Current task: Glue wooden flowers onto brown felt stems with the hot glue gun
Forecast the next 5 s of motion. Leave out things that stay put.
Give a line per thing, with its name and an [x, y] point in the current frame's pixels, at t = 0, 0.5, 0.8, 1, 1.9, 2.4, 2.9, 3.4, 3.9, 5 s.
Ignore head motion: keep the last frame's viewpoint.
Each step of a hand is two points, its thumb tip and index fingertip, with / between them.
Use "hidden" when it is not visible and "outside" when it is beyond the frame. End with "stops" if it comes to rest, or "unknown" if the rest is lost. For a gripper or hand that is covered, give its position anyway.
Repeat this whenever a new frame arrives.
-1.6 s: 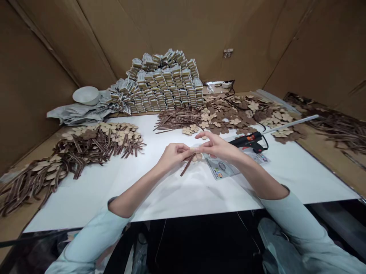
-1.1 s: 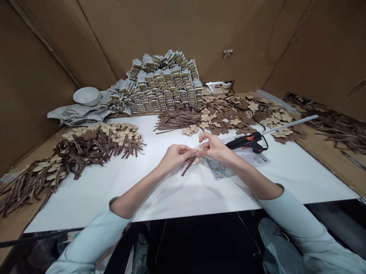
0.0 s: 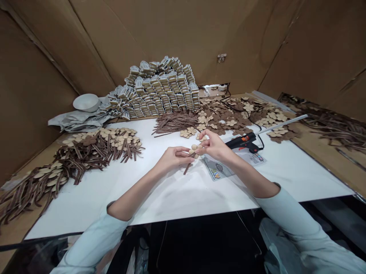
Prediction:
wooden flower with brown felt stem: [194, 153] [194, 153] [194, 152] [195, 152] [151, 137] [117, 136] hidden hidden hidden hidden
left hand: [196, 160]/[192, 154] [196, 163]/[193, 159] [195, 158]/[195, 158] [195, 157]/[195, 157] [150, 131]/[148, 132] [117, 133]/[116, 133] [130, 127]/[129, 122] [131, 129]/[131, 123] stops
right hand: [196, 153]/[200, 140] [196, 153]/[201, 140] [197, 151]/[202, 139] [197, 151]/[202, 139] [196, 137]/[193, 140] [192, 145]/[194, 148] [196, 157]/[201, 162] [203, 158]/[204, 162] [208, 160]/[206, 163] [208, 162]/[205, 163]

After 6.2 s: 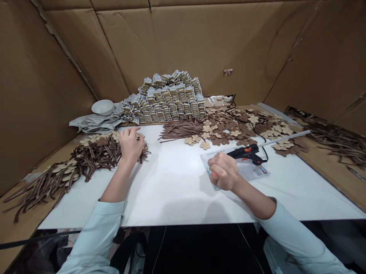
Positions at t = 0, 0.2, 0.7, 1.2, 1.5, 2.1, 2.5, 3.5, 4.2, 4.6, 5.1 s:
brown felt stem: hidden hidden hidden hidden hidden hidden hidden [181, 132] [196, 132] [201, 141] [202, 149]
left hand: [141, 135]/[141, 130] [141, 136]/[140, 129] [141, 136]/[141, 130] [144, 137]/[144, 130] [178, 141]/[178, 136] [186, 145]/[188, 146] [185, 137]/[187, 136] [178, 124]/[180, 121] [196, 130]/[193, 129] [193, 139]/[192, 133] [203, 149]/[204, 146]
right hand: [211, 174]/[208, 174] [210, 173]/[208, 174] [211, 172]/[207, 172] [211, 163]/[205, 162] [214, 148]/[203, 143] [211, 144]/[207, 145] [211, 144]/[205, 144] [200, 146]/[201, 151] [201, 145]/[206, 131] [203, 143]/[204, 143] [205, 143]/[207, 142]

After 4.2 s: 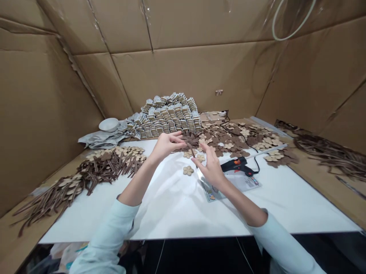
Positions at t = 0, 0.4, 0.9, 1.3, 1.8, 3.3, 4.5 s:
light wooden flower: [188, 170] [188, 170] [188, 170] [188, 170] [188, 170] [188, 170] [193, 180]
brown felt stem: [189, 147] [193, 155] [193, 163] [190, 167] [189, 172] [169, 180] [158, 196]
black and orange hot glue gun: [236, 164] [236, 164] [236, 164] [236, 164] [236, 164] [236, 164] [219, 162]
left hand: [188, 146]/[186, 144] [187, 153]/[186, 147] [195, 162]/[197, 159] [195, 160]/[195, 160] [197, 160]/[195, 162] [182, 176]/[182, 178] [177, 200]/[179, 202]
right hand: [194, 158]/[199, 146] [195, 157]/[196, 156] [196, 157]/[199, 155] [193, 159]/[200, 158] [192, 165]/[199, 160] [246, 174]/[253, 168] [223, 167]/[223, 163]

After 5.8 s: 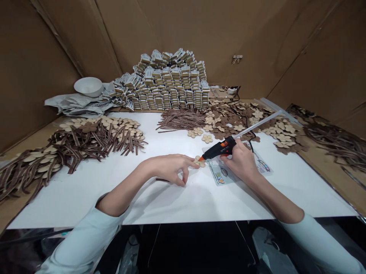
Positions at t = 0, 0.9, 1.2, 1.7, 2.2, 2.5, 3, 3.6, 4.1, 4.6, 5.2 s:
brown felt stem: [163, 180] [163, 180] [163, 180] [163, 180] [163, 180] [163, 180] [175, 182] [193, 171] stops
black and orange hot glue gun: [222, 147] [222, 147] [222, 147] [222, 147] [221, 149] [239, 147] [250, 149] [256, 149] stops
left hand: [183, 185]/[185, 187] [183, 184]/[185, 187] [183, 184]/[185, 187] [183, 183]/[185, 187] [186, 181]/[188, 186] [186, 184]/[188, 187] [192, 179]/[193, 180] [201, 159]/[199, 154] [202, 162]/[198, 147] [200, 164]/[195, 157] [203, 161]/[195, 154]
right hand: [224, 153]/[226, 147] [226, 153]/[226, 149] [227, 153]/[226, 148] [228, 152]/[226, 146] [230, 152]/[228, 146] [249, 149]/[245, 145] [246, 152]/[247, 150] [246, 165]/[252, 159] [198, 158]/[199, 161] [199, 155]/[199, 160] [199, 156]/[198, 159]

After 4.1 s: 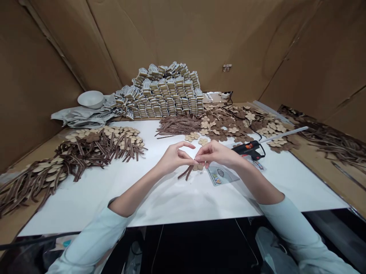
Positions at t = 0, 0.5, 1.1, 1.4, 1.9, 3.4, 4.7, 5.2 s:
brown felt stem: [188, 170] [187, 172] [187, 172] [185, 173] [187, 170] [189, 172] [187, 162] [187, 166]
left hand: [198, 164]/[194, 150] [197, 166]/[192, 159] [199, 163]/[192, 157] [198, 166]/[192, 159] [200, 164]/[191, 158] [194, 163]/[193, 162] [189, 166]/[187, 161] [197, 162]/[193, 164]
right hand: [194, 160]/[196, 163] [195, 158]/[196, 162] [195, 158]/[195, 161] [197, 162]/[196, 165] [198, 163]/[199, 166] [198, 162]/[194, 158] [197, 160]/[191, 151] [197, 161]/[191, 152]

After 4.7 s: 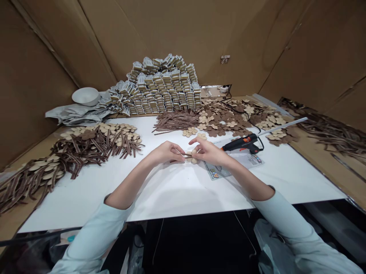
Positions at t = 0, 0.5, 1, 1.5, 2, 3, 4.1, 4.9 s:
light wooden flower: [192, 157] [194, 157] [192, 154] [194, 152] [194, 149] [193, 151] [193, 150] [194, 147]
brown felt stem: [184, 157] [183, 160] [181, 161] [185, 161] [188, 162] [187, 164] [190, 163] [191, 161]
left hand: [186, 161]/[185, 156] [194, 157]/[191, 159] [192, 155]/[190, 159] [192, 154]/[193, 157] [193, 153]/[193, 155] [195, 161]/[192, 157] [197, 162]/[194, 157] [193, 155]/[191, 155]
right hand: [195, 155]/[189, 147] [195, 156]/[188, 147] [193, 154]/[189, 144] [196, 153]/[193, 142] [194, 152]/[194, 141] [195, 153]/[195, 144] [196, 152]/[198, 142] [194, 149]/[200, 141]

